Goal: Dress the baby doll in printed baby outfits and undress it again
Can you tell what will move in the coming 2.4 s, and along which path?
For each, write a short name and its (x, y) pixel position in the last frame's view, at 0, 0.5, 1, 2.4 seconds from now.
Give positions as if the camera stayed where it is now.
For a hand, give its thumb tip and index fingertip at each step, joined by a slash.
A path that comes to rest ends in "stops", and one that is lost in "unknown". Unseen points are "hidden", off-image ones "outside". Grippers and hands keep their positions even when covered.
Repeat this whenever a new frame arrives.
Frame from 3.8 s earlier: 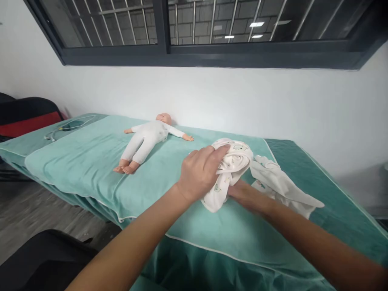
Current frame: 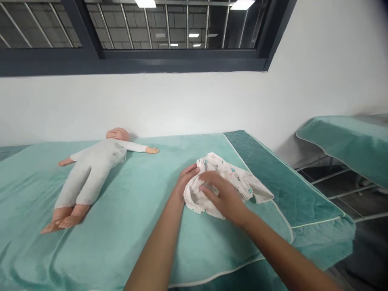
white long-sleeved baby top: (203, 198) (206, 191) (169, 190) (166, 223)
white baby garment with teal print: (229, 175) (229, 174) (271, 166) (272, 232)
left hand: (200, 169)/(201, 164) (196, 173)/(199, 169) (144, 171)/(146, 171) (139, 177)/(143, 168)
right hand: (202, 187)/(199, 180) (221, 168)/(222, 164) (254, 159)/(256, 152) (195, 153)/(195, 159)

